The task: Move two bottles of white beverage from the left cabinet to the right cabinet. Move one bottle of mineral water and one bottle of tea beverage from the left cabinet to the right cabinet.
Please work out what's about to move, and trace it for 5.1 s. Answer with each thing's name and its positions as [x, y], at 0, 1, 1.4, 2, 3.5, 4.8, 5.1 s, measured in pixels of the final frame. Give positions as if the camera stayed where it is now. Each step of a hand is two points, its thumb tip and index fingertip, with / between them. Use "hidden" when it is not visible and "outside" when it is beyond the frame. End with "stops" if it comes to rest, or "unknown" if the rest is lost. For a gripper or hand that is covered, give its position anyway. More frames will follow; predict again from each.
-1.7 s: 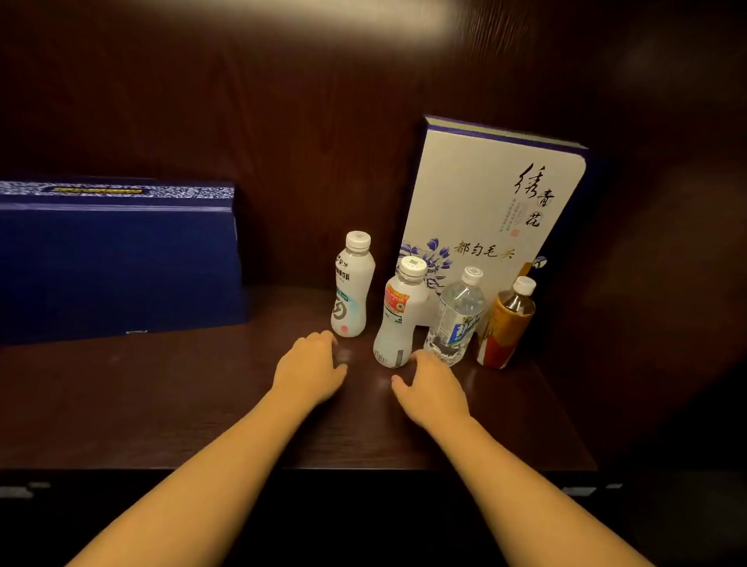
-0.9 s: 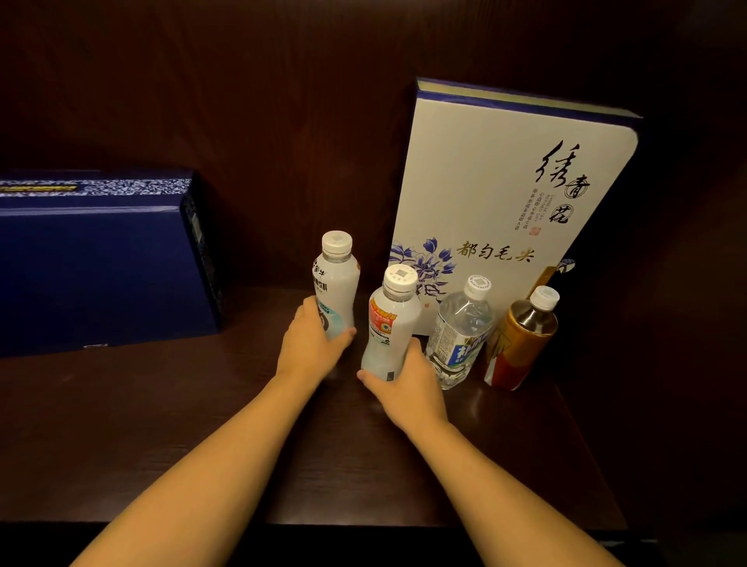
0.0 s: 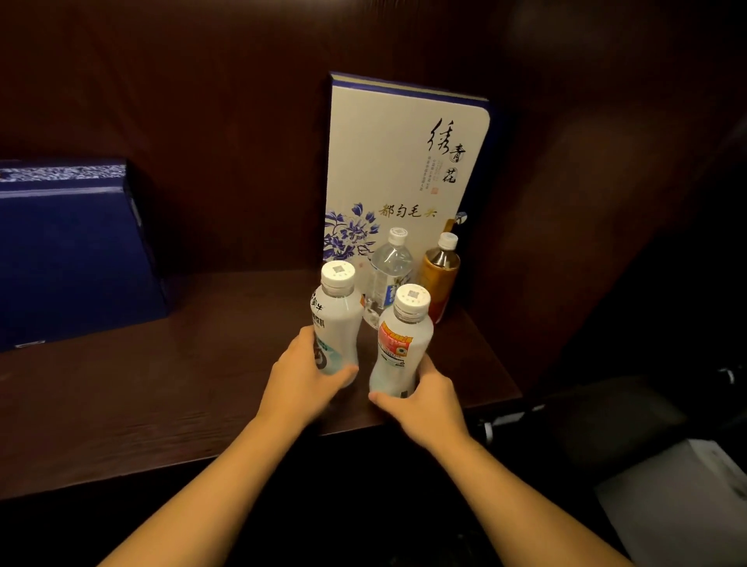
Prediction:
white beverage bottle: [336, 325] [696, 465] [718, 422] [616, 323] [608, 324] stops
white beverage bottle: [402, 343] outside outside [709, 337] [662, 318] stops
left hand: [359, 371]/[331, 341] [711, 520]/[659, 462] [733, 476]/[679, 423] [627, 365]/[590, 336] [620, 367]/[580, 342] [410, 302]/[375, 287] [415, 291]/[375, 252]
right hand: [371, 397]/[396, 355] [726, 540]/[714, 470] outside [668, 388]/[672, 349] [670, 361]/[665, 337] [449, 295]/[460, 274] [426, 282]/[456, 247]

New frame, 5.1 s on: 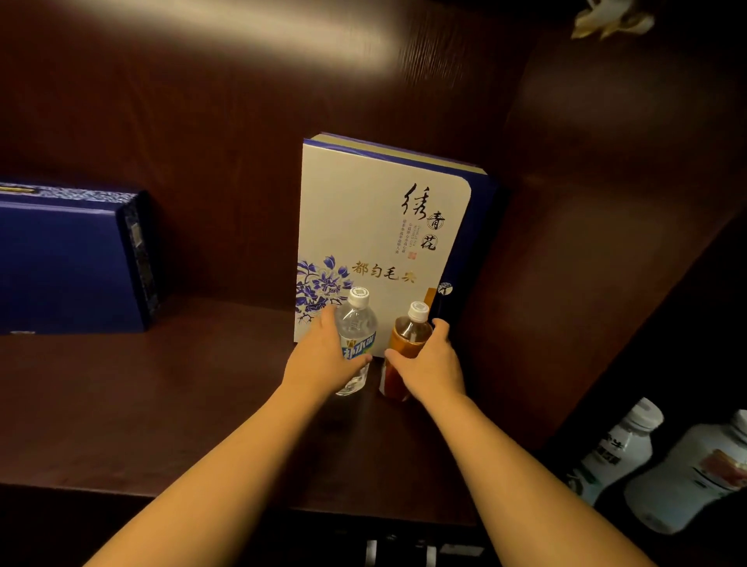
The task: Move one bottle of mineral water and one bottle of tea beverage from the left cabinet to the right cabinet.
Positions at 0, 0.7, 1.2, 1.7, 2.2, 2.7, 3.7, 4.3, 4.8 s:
clear mineral water bottle: [355, 339] [353, 379] [413, 503] outside outside outside [736, 461] [735, 468] [735, 468]
amber tea bottle: [406, 350] [403, 404] outside outside outside outside outside outside outside
left hand: [372, 359]/[339, 309] [379, 400]/[344, 352] outside/[416, 486] outside outside outside outside outside outside
right hand: [388, 351]/[433, 320] [381, 402]/[416, 365] outside/[519, 493] outside outside outside outside outside outside

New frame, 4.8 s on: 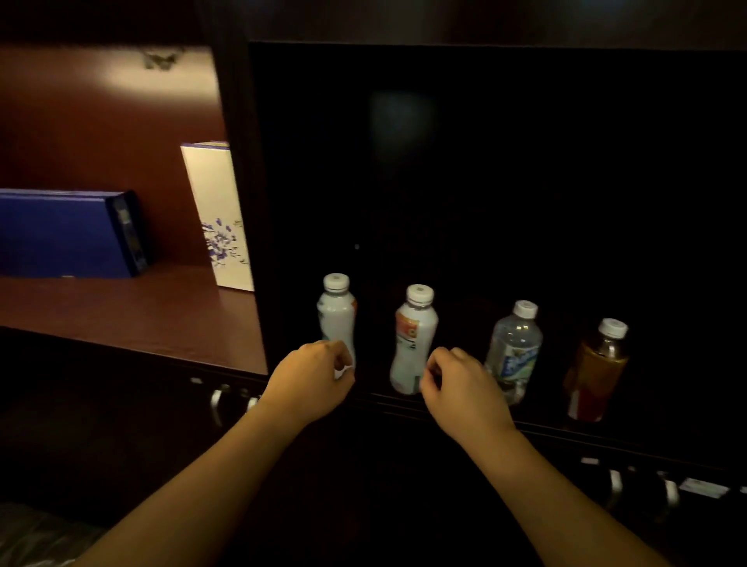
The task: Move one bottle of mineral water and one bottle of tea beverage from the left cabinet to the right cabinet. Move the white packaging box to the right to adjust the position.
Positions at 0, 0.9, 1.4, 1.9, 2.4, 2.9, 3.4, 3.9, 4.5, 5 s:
left hand: [351, 367]/[349, 363] [156, 326]/[151, 325] [202, 304]/[192, 290] [233, 293]/[220, 271] [231, 294]/[219, 274] [214, 302]/[202, 283] [190, 317]/[180, 298] [164, 335]/[160, 311] [145, 348]/[142, 317] [109, 345]/[120, 327]
right hand: [426, 370]/[433, 374] [216, 321]/[219, 326] [263, 302]/[286, 293] [279, 295]/[316, 282] [281, 297]/[312, 286] [277, 308]/[301, 298] [256, 315]/[280, 316] [250, 328]/[262, 335] [235, 343]/[257, 345] [213, 347]/[234, 351]

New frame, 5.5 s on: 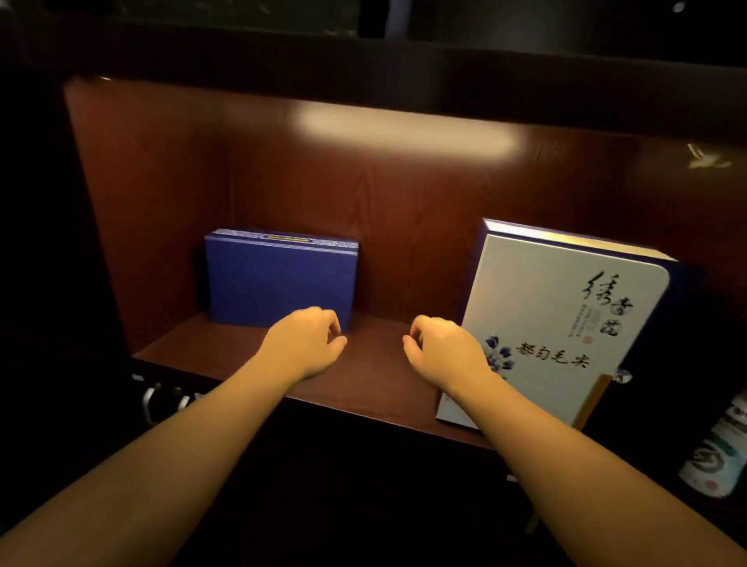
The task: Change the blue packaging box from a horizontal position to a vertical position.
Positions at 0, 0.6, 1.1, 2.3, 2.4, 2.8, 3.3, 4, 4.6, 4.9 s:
blue packaging box: [282, 281] [282, 281] [297, 300] [303, 334] [298, 333] [300, 328] [294, 330] [278, 335] [267, 327] [267, 319]
left hand: [347, 336]/[339, 332] [262, 239]/[266, 234] [272, 247]/[261, 243] [322, 265]/[298, 267] [323, 266]/[298, 266] [290, 276]/[296, 250] [251, 284]/[278, 249] [232, 281]/[264, 249] [234, 274]/[255, 259] [251, 295]/[255, 284]
right hand: [405, 335]/[413, 339] [315, 240]/[320, 234] [302, 240]/[311, 234] [269, 264]/[297, 270] [275, 267]/[291, 269] [322, 254]/[329, 252] [286, 254]/[306, 255] [264, 277]/[302, 261] [262, 280]/[280, 265] [290, 304]/[291, 291]

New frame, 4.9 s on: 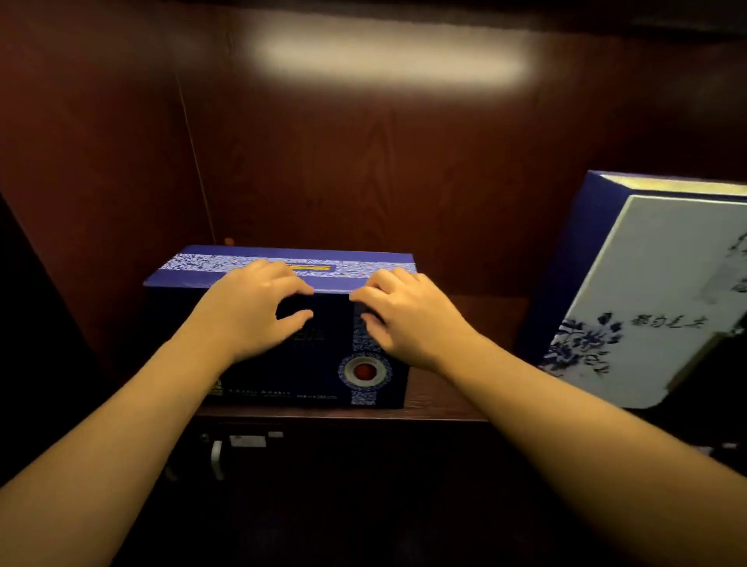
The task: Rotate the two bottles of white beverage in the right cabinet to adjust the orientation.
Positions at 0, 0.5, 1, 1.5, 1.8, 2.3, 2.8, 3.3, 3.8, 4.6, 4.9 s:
left hand: [307, 315]/[306, 297] [694, 437]/[673, 425] outside outside outside outside outside outside outside outside outside
right hand: [367, 319]/[359, 300] outside/[738, 431] outside outside outside outside outside outside outside outside outside

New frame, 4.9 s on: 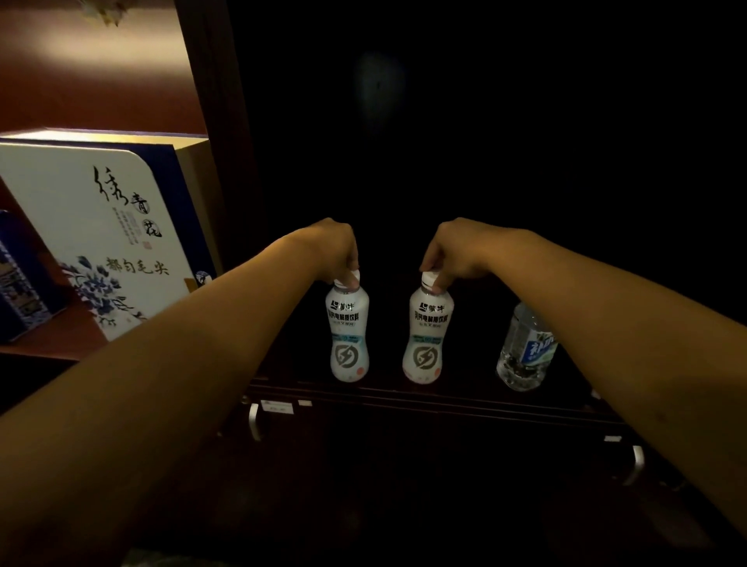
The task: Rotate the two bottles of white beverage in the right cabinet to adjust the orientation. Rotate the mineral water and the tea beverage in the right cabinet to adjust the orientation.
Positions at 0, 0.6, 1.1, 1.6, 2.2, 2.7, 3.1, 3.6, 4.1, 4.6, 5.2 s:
white beverage bottle: [348, 329] [329, 316] [333, 321] [437, 309] stops
white beverage bottle: [428, 330] [391, 314] [397, 317] [638, 285] stops
clear mineral water bottle: [529, 345] [529, 345] [529, 345] [529, 345] [538, 340] [540, 343] [542, 343] [546, 344] [549, 342] [545, 340] [540, 336]
amber tea bottle: [623, 331] [623, 331] [623, 331] [623, 331] [636, 352] [633, 354] [640, 353] [644, 353] [642, 353] [640, 350] [628, 352]
left hand: [357, 283]/[353, 269] [354, 283]/[353, 269] [355, 283]/[352, 268] [497, 266]/[487, 244] [568, 300]/[554, 283] [563, 302]/[555, 284] [563, 303]/[557, 286] [565, 305]/[560, 288] [574, 308]/[561, 271] [549, 369]/[501, 310] [554, 382]/[516, 335]
right hand: [432, 291]/[422, 266] [435, 292]/[424, 271] [435, 293]/[423, 269] [525, 285]/[517, 267] [631, 299]/[641, 297] [629, 303]/[640, 300] [644, 307]/[640, 300] [658, 309]/[642, 294] [648, 319]/[638, 291] [636, 361]/[673, 310] [602, 395]/[626, 364]

